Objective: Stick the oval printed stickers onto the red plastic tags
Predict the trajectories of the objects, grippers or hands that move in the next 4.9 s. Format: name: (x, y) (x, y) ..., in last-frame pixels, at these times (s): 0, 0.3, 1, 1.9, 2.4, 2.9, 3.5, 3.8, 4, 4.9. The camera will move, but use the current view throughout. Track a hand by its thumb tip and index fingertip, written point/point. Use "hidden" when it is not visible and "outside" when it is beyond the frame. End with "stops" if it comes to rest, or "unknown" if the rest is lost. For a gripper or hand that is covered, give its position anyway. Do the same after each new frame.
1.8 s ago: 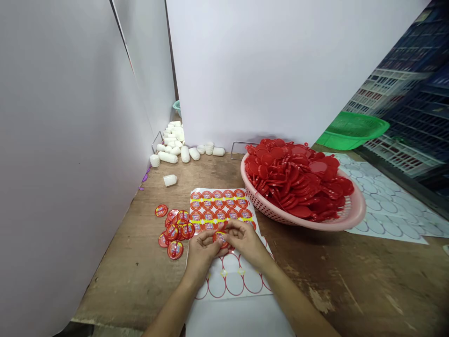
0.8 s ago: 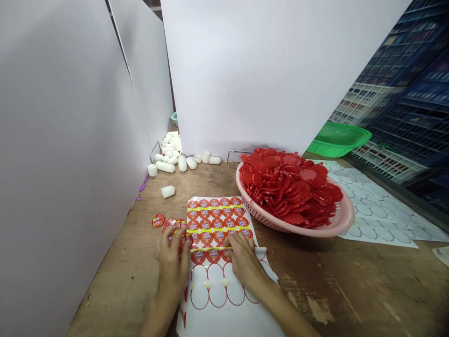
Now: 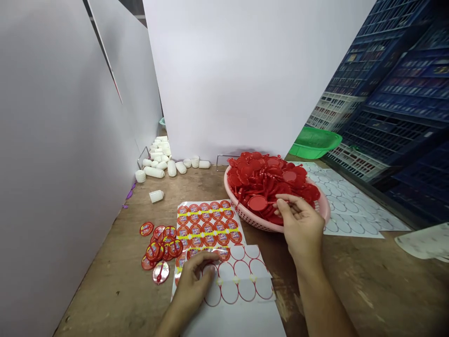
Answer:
red plastic tag: (258, 202) (206, 247) (199, 261) (204, 271) (198, 250) (205, 257) stops
folded sticker sheet: (230, 298) (225, 308) (229, 313) stops
oval printed sticker: hidden hidden (223, 257) (207, 268) (214, 248) (205, 257) stops
left hand: (215, 268)/(220, 258) (201, 251)/(210, 245) (203, 249)/(200, 246) (203, 254)/(199, 242) (201, 251)/(199, 244) (208, 254)/(206, 239) (203, 255)/(205, 242) (203, 253)/(206, 243) (205, 253)/(206, 243) (208, 252)/(208, 244)
right hand: (280, 200)/(279, 198) (227, 257)/(220, 252) (230, 251)/(225, 253) (205, 257)/(207, 230) (212, 252)/(224, 242) (212, 251)/(218, 232) (214, 251)/(216, 235) (214, 252)/(216, 234) (214, 252)/(216, 234) (217, 250)/(215, 232)

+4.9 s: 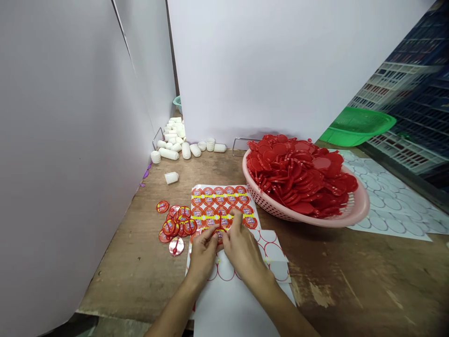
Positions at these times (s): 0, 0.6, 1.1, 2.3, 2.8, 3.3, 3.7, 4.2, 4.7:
red plastic tag: (219, 237) (218, 240) (223, 246) (156, 220) stops
red plastic tag: hidden hidden hidden hidden (263, 180) (220, 235) (206, 232) stops
folded sticker sheet: (240, 290) (240, 290) (240, 290) (245, 275) (245, 270) (240, 292) (240, 289) (238, 290) (236, 290)
oval printed sticker: (219, 237) (218, 240) (222, 246) hidden hidden hidden hidden hidden hidden
left hand: (222, 232)/(221, 225) (222, 234)/(222, 232) (230, 241)/(228, 240) (218, 251)/(229, 250) (222, 249)/(230, 245) (211, 231)/(215, 224) (208, 227)/(201, 224) stops
right hand: (230, 231)/(229, 215) (222, 235)/(213, 231) (227, 237)/(227, 242) (254, 196)/(244, 192) (264, 172)/(263, 177) (222, 229)/(223, 231) (230, 229)/(223, 230) (231, 233)/(226, 243) (229, 233)/(220, 229)

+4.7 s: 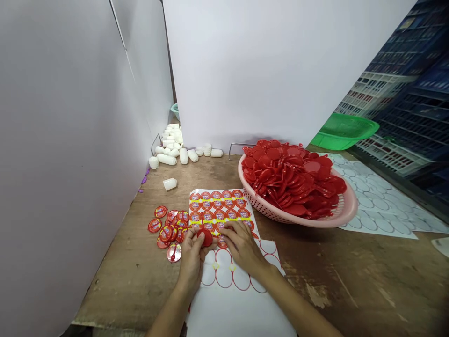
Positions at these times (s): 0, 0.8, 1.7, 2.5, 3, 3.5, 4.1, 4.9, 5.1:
red plastic tag: (204, 238) (209, 241) (215, 239) (216, 241) (216, 243) (217, 248) (174, 223) hidden hidden
red plastic tag: hidden hidden hidden hidden hidden hidden hidden (279, 175) (223, 250)
folded sticker sheet: (236, 294) (236, 293) (237, 295) (237, 295) (237, 295) (237, 295) (240, 285) (253, 280) (251, 289)
left hand: (206, 232)/(200, 230) (209, 235)/(204, 233) (212, 235)/(212, 225) (215, 237)/(214, 229) (220, 238)/(216, 231) (221, 240)/(220, 240) (183, 223)/(179, 216) (231, 260)/(236, 247) (218, 241)/(220, 236)
right hand: (228, 237)/(219, 233) (226, 236)/(222, 235) (217, 233)/(222, 241) (218, 235)/(222, 242) (216, 237)/(218, 232) (221, 241)/(216, 241) (235, 238)/(229, 237) (286, 175)/(282, 173) (225, 234)/(216, 241)

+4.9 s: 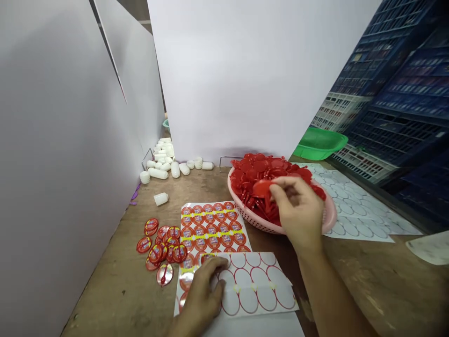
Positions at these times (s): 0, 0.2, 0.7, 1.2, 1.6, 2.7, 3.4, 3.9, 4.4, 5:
red plastic tag: (262, 189) (214, 269) (194, 260) (193, 258) (204, 252) (210, 260) (210, 261) stops
folded sticker sheet: (246, 300) (243, 311) (246, 318) stops
oval printed sticker: (208, 258) (208, 258) (208, 258) (207, 266) (218, 284) (209, 258) (210, 259) (211, 258) (211, 259) (210, 263)
left hand: (223, 279)/(229, 264) (209, 259)/(212, 253) (191, 251)/(191, 261) (191, 251)/(189, 257) (204, 250)/(199, 252) (206, 257)/(207, 246) (205, 257)/(208, 248) (206, 257)/(208, 248) (213, 257)/(211, 249) (212, 258)/(210, 258)
right hand: (268, 189)/(265, 187) (216, 251)/(207, 259) (216, 257)/(210, 260) (215, 261)/(211, 265) (228, 275)/(228, 279) (217, 252)/(219, 238) (218, 252)/(219, 239) (218, 252)/(218, 239) (219, 253)/(215, 238) (214, 262)/(212, 257)

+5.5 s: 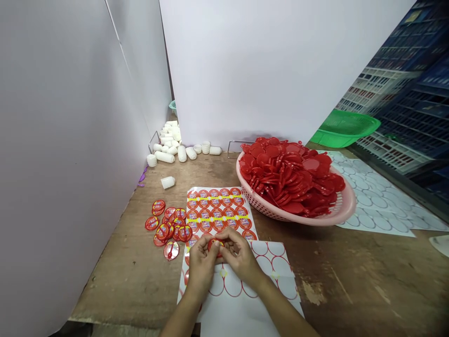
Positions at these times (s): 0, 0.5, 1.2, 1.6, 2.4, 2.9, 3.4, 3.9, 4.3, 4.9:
red plastic tag: hidden hidden hidden hidden hidden (320, 196) (219, 248) (214, 244) stops
folded sticker sheet: (249, 295) (253, 293) (230, 291) (223, 282) (234, 279) (232, 282) (237, 295) stops
right hand: (219, 244)/(217, 242) (219, 241)/(214, 240) (235, 239)/(219, 237) (239, 233)/(239, 226) (284, 199)/(284, 209) (316, 197)/(319, 211) (244, 247)/(240, 242) (249, 240)/(239, 242) (245, 243)/(239, 247) (246, 246)/(235, 244)

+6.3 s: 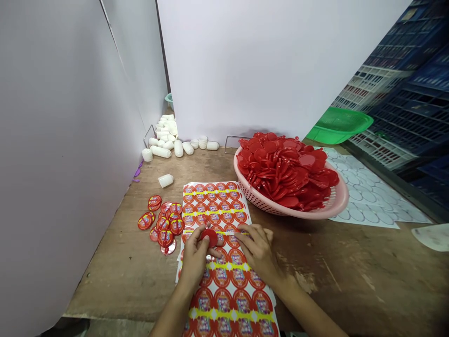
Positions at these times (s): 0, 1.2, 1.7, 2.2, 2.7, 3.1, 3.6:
red plastic tag: (208, 238) (213, 239) (213, 240) (214, 241) (211, 240) (211, 246) (169, 219)
folded sticker sheet: (230, 288) (227, 295) (227, 295) (227, 295) (227, 295) (227, 295) (218, 273)
left hand: (211, 233)/(207, 225) (210, 235)/(211, 229) (210, 233)/(212, 229) (215, 236)/(214, 231) (215, 236)/(210, 231) (216, 240)/(213, 240) (183, 226)/(179, 212)
right hand: (241, 238)/(233, 235) (221, 234)/(223, 222) (222, 233)/(224, 223) (221, 234)/(221, 222) (214, 234)/(211, 230) (216, 240)/(212, 238) (242, 237)/(235, 237)

